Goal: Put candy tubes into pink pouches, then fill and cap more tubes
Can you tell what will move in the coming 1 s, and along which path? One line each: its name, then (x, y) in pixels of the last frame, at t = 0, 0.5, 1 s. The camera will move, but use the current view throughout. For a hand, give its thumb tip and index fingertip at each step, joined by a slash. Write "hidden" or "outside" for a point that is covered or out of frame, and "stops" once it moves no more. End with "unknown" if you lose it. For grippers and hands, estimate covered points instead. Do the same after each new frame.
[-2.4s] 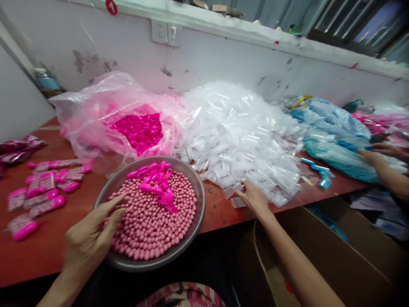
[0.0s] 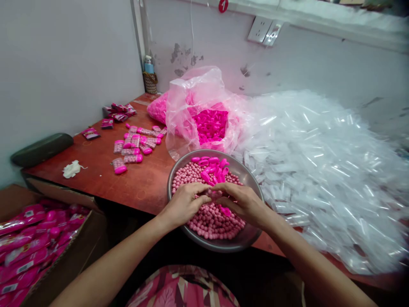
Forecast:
clear candy tube: (213, 195) (203, 182) (206, 186)
left hand: (211, 198)/(218, 198) (202, 180)/(205, 176) (207, 189)/(211, 182)
right hand: (217, 200)/(211, 193) (224, 198)/(223, 194) (219, 198)/(220, 199)

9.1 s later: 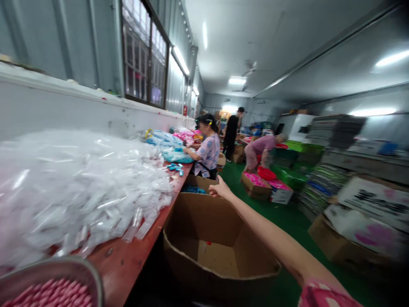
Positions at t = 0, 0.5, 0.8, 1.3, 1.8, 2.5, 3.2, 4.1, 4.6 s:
right hand: (209, 185)/(214, 177) (97, 282)/(83, 273) (121, 229)/(119, 230) (111, 223)/(105, 221) outside outside outside outside outside

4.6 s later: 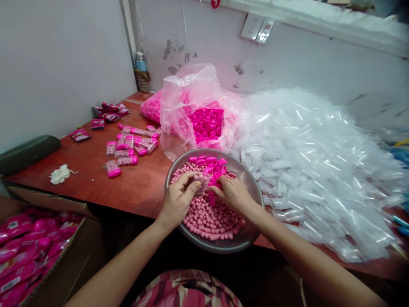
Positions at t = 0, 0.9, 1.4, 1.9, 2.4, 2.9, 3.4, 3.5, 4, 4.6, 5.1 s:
clear candy tube: (201, 183) (208, 191) (209, 199) (212, 206) (203, 188) (212, 199) (202, 197) (196, 190) (152, 157) stops
clear candy tube: hidden hidden hidden hidden hidden hidden hidden hidden hidden (247, 197) (200, 201)
empty clear tube: hidden hidden hidden hidden hidden hidden hidden hidden hidden (274, 206) (226, 204)
pink tube cap: hidden (214, 186) (215, 196) (217, 205) (209, 179) (215, 193) (207, 191) (199, 180) (164, 155) stops
left hand: (200, 182)/(203, 175) (209, 192)/(215, 188) (209, 197)/(216, 192) (210, 206)/(221, 200) (198, 181)/(204, 175) (206, 194)/(216, 185) (207, 192)/(213, 183) (198, 181)/(200, 171) (192, 164)/(189, 153) (258, 200)/(252, 188) (193, 200)/(187, 195)
right hand: (211, 188)/(218, 189) (220, 190)/(216, 183) (221, 203)/(212, 193) (225, 208)/(212, 198) (229, 190)/(225, 179) (218, 190)/(207, 185) (217, 188)/(207, 185) (228, 188)/(216, 181) (268, 200)/(257, 191) (263, 211)/(257, 190) (235, 205)/(226, 192)

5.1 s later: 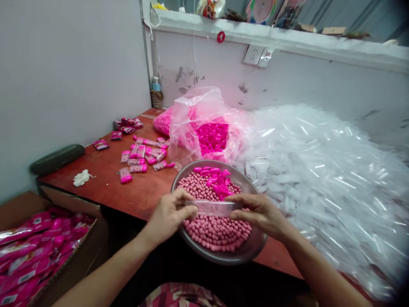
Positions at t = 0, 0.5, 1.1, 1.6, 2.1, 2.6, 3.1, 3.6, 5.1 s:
clear candy tube: (201, 207) (209, 193) (190, 189) (213, 202) (214, 200) (210, 195) (209, 198) (212, 199) (215, 208)
empty clear tube: (224, 209) (214, 178) (217, 182) stops
pink tube cap: hidden hidden hidden hidden hidden hidden hidden (232, 194) (221, 205)
left hand: (194, 204)/(190, 200) (209, 191)/(204, 187) (192, 188)/(195, 181) (214, 202)/(218, 195) (216, 202)/(219, 197) (213, 197)/(215, 191) (212, 196)/(213, 192) (214, 199)/(216, 194) (216, 210)/(223, 204)
right hand: (235, 213)/(227, 201) (215, 191)/(211, 180) (202, 212)/(200, 213) (220, 208)/(217, 192) (231, 208)/(223, 191) (230, 195)/(230, 194) (237, 203)/(237, 199) (232, 198)/(229, 193) (227, 212)/(220, 198)

